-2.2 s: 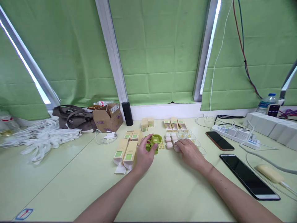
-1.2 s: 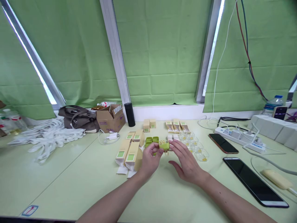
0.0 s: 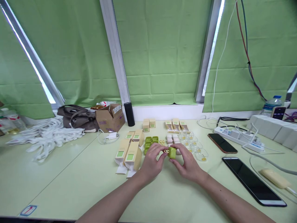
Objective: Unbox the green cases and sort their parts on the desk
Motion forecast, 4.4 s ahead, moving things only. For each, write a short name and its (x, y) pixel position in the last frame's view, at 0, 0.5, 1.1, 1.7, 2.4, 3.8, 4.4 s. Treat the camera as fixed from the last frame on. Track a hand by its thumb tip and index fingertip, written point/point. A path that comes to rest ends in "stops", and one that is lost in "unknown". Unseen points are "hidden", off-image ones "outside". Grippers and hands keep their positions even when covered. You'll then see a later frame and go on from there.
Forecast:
green square case lid: (172, 152) (171, 154) (170, 152) (169, 150) (164, 148) (158, 140) (154, 138)
left hand: (167, 152)/(169, 150) (165, 152)/(167, 154) (166, 152)/(166, 153) (169, 155)/(168, 144) (163, 151)/(164, 143) (157, 145)/(154, 136) (152, 137)/(152, 142)
right hand: (172, 159)/(170, 147) (171, 159)/(168, 147) (171, 158)/(167, 144) (172, 155)/(170, 144) (170, 146)/(165, 148) (172, 149)/(168, 150) (168, 153)/(166, 156)

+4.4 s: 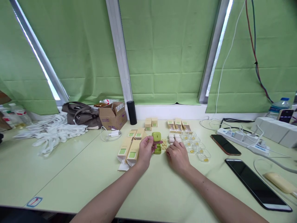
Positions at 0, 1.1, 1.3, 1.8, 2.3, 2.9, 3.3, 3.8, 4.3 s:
green square case lid: (157, 137) (159, 153) (160, 156) stops
cream carton with green label: (155, 123) (155, 123) (155, 123) (155, 123) (155, 123) (155, 123) (155, 123) (159, 124) (171, 141)
left hand: (155, 135)/(155, 141) (157, 154)/(157, 161) (156, 158)/(156, 166) (155, 159)/(155, 166) (147, 137)/(149, 137) (155, 125)/(154, 116) (155, 127)/(156, 120) (159, 125)/(160, 118) (164, 131)/(160, 131)
right hand: (170, 152)/(168, 155) (174, 147)/(173, 149) (174, 148)/(172, 151) (172, 157)/(170, 160) (169, 159)/(170, 161) (167, 156)/(167, 157) (165, 156)/(166, 157) (168, 153)/(167, 152) (172, 149)/(176, 131)

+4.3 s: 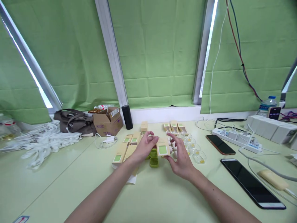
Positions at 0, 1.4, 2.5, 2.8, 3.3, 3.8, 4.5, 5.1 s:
cream carton with green label: (162, 147) (154, 154) (155, 154) (156, 154) (158, 153) (157, 153) (156, 154) (153, 154)
left hand: (158, 136)/(154, 135) (151, 158)/(157, 155) (154, 158)/(158, 150) (153, 159)/(161, 151) (154, 161)/(163, 149) (153, 160)/(159, 147) (155, 158)/(159, 143) (153, 157)/(159, 144)
right hand: (167, 154)/(170, 135) (165, 162)/(167, 143) (166, 157)/(165, 144) (165, 159)/(164, 142) (166, 158)/(165, 142) (172, 152)/(170, 140) (176, 151)/(164, 146) (167, 152)/(163, 150)

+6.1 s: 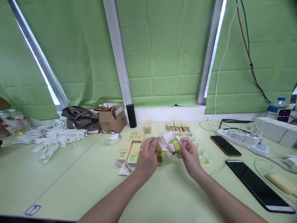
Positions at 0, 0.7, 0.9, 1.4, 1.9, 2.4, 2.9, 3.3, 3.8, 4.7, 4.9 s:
cream carton with green label: (160, 145) (161, 145) (162, 147) (154, 142) (155, 139) (156, 136) (157, 136) (162, 141) (165, 139) (163, 143) (164, 143)
green case lid with pink insert and yellow ring: (175, 146) (171, 165) (168, 166) (182, 155) (193, 175) (181, 161) (180, 164) stops
clear plastic case cover: (170, 147) (171, 171) (169, 171) (172, 146) (180, 167) (181, 168) (179, 170) stops
left hand: (153, 151)/(159, 138) (156, 152)/(165, 142) (159, 153)/(169, 144) (151, 148)/(156, 134) (157, 146)/(151, 131) (155, 141)/(154, 134) (153, 141)/(157, 135) (156, 142)/(160, 137) (164, 151)/(161, 138) (161, 154)/(160, 141) (161, 156)/(160, 141)
right hand: (178, 141)/(180, 143) (167, 156)/(171, 159) (165, 155)/(169, 159) (176, 147)/(179, 152) (190, 172)/(188, 173) (179, 154)/(180, 158) (179, 158)/(177, 157) (166, 141)/(163, 144) (169, 141)/(167, 144) (165, 148)/(163, 146) (165, 148)/(163, 146)

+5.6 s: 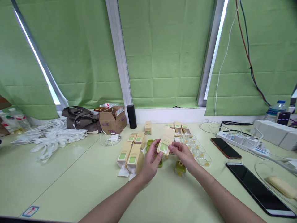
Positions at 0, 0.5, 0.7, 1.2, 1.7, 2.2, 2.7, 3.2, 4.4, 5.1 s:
cream carton with green label: (166, 141) (166, 141) (165, 141) (166, 145) (168, 145) (167, 144) (167, 154) (158, 124) hidden (165, 128)
green case lid with pink insert and yellow ring: (181, 166) (181, 166) (181, 166) (181, 166) (181, 166) (181, 166) (181, 166) (181, 166) (181, 166) (177, 157)
clear plastic case cover: (180, 172) (180, 172) (180, 172) (180, 172) (180, 172) (180, 172) (180, 172) (180, 172) (180, 172) (178, 163)
left hand: (163, 152)/(162, 140) (166, 158)/(162, 141) (165, 153)/(162, 142) (166, 154)/(162, 142) (160, 149)/(160, 141) (161, 149)/(158, 145) (151, 149)/(157, 153) (153, 129)/(150, 126) unknown
right hand: (169, 146)/(166, 148) (170, 143)/(171, 151) (169, 144)/(168, 147) (168, 145)/(166, 147) (171, 143)/(168, 143) (169, 145)/(169, 144) (175, 145)/(175, 136) (188, 149)/(185, 146) (190, 154)/(185, 150) (185, 144)/(182, 138)

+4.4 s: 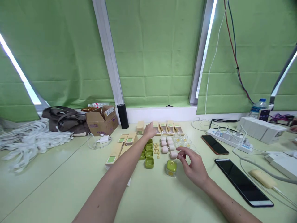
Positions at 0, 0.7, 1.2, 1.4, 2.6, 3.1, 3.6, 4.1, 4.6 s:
green case lid with pink insert and yellow ring: (171, 165) (168, 158) (155, 149) (160, 146) (155, 151) (145, 145) (145, 144) (146, 145) (148, 146)
clear plastic case cover: (171, 172) (168, 164) (158, 153) (163, 150) (161, 152) (165, 148) (186, 152) (184, 156) (183, 157)
right hand: (180, 155)/(176, 151) (175, 144)/(173, 139) (154, 158)/(158, 144) (167, 146)/(160, 147) (157, 158)/(163, 141) (163, 156)/(166, 141) (185, 153)/(182, 149) (191, 161)/(187, 162) (181, 159)/(174, 150)

